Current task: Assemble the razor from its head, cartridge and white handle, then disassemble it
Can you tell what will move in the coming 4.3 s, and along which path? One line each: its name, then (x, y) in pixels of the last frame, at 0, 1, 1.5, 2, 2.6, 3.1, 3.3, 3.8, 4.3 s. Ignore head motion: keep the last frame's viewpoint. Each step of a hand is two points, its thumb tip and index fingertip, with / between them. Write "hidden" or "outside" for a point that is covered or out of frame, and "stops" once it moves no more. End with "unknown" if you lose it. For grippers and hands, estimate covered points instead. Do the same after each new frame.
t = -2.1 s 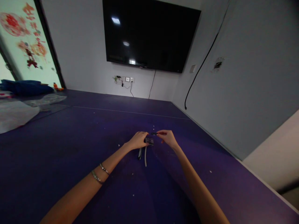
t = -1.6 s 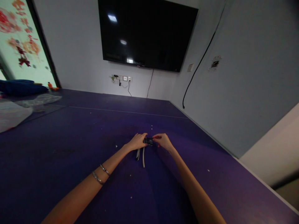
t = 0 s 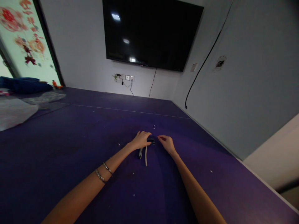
razor with grey and black handle: (141, 152) (141, 147) (146, 140) (179, 146) (190, 152) (191, 155) stops
long curved white handle: (146, 154) (146, 154) (146, 154) (147, 151) (146, 150) (161, 147) (162, 147) (196, 147) (196, 154)
left hand: (151, 142)/(151, 136) (144, 153)/(141, 153) (147, 147)/(145, 149) (151, 151)/(145, 153) (146, 150)/(144, 151) (159, 148)/(156, 149) (162, 150)/(158, 150) (149, 145)/(148, 137) (151, 145)/(151, 136)
right hand: (159, 138)/(157, 137) (161, 138)/(159, 138) (150, 138)/(149, 138) (177, 143)/(176, 145) (190, 150)/(189, 152) (162, 138)/(161, 137) (160, 141)/(160, 138) (193, 143)/(192, 145) (194, 149)/(194, 152)

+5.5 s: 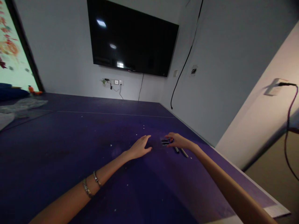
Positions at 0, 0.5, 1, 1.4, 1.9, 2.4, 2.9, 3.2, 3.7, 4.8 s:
bunch of dark razor cartridges: (165, 142) (185, 144) stops
left hand: (151, 148)/(151, 137) (143, 147)/(144, 140) (139, 148)/(140, 142) (123, 144)/(124, 139) (106, 146)/(106, 141) stops
right hand: (168, 146)/(164, 138) (188, 148)/(183, 141) (187, 148)/(181, 140) (172, 138)/(169, 134) (156, 151)/(155, 145) (156, 151)/(155, 146) (157, 151)/(155, 146) (156, 151)/(154, 146) (178, 143)/(174, 141) (176, 148)/(175, 147)

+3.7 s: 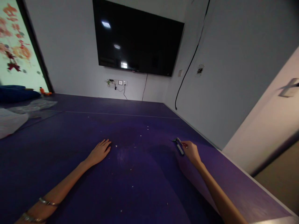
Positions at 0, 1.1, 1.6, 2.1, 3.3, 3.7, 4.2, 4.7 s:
razor with grey and black handle: (179, 148) (179, 147) (159, 138) (147, 140) (130, 143) stops
long curved white handle: (181, 144) (181, 144) (181, 144) (181, 144) (181, 144) (183, 147) (174, 146) (140, 145)
left hand: (110, 147)/(111, 142) (111, 146)/(111, 142) (147, 141)/(148, 144) (150, 139)/(148, 147) (132, 146)/(128, 148) (133, 145)/(129, 148) (133, 145)/(130, 148) (132, 142)/(130, 146)
right hand: (183, 145)/(179, 143) (182, 151)/(180, 149) (162, 143)/(159, 142) (151, 149)/(147, 147) (187, 150)/(187, 150) (186, 151)/(190, 154) (174, 149)/(177, 154) (140, 147)/(142, 149)

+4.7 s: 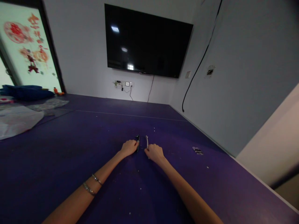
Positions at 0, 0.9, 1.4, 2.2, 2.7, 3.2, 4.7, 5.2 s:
bunch of dark razor cartridges: (198, 151) (198, 150) (197, 149) (167, 141) (154, 142) stops
left hand: (138, 143)/(136, 147) (136, 141)/(135, 147) (136, 141)/(134, 147) (136, 142)/(135, 147) (136, 142)/(135, 147) (136, 142)/(135, 147) (123, 139)/(122, 136) (132, 137)/(131, 140)
right hand: (147, 149)/(149, 151) (187, 149)/(181, 143) (199, 153)/(193, 149) (169, 145)/(164, 138) (155, 146)/(151, 141) (156, 144)/(153, 137) (168, 144)/(165, 141) (168, 144)/(165, 141)

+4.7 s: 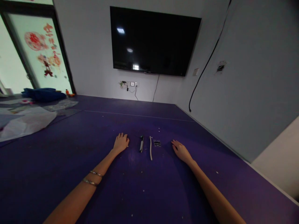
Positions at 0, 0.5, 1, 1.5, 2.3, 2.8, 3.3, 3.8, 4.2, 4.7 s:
razor with grey and black handle: (141, 144) (141, 144) (142, 144) (139, 141) (137, 145) (137, 146) (137, 146) (137, 142) (142, 134) (146, 135)
left hand: (128, 138)/(127, 135) (136, 137)/(135, 140) (146, 142)/(141, 142) (141, 136)/(142, 139) (138, 138)/(139, 143) (138, 140)/(137, 143) (138, 140)/(137, 144) (138, 135)/(138, 140) (144, 129)/(145, 130) (150, 134)/(147, 132)

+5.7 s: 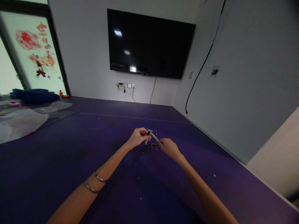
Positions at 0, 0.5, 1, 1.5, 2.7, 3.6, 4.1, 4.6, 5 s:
long curved white handle: (156, 139) (160, 130) stops
right hand: (158, 141)/(159, 145) (171, 132)/(166, 129) stops

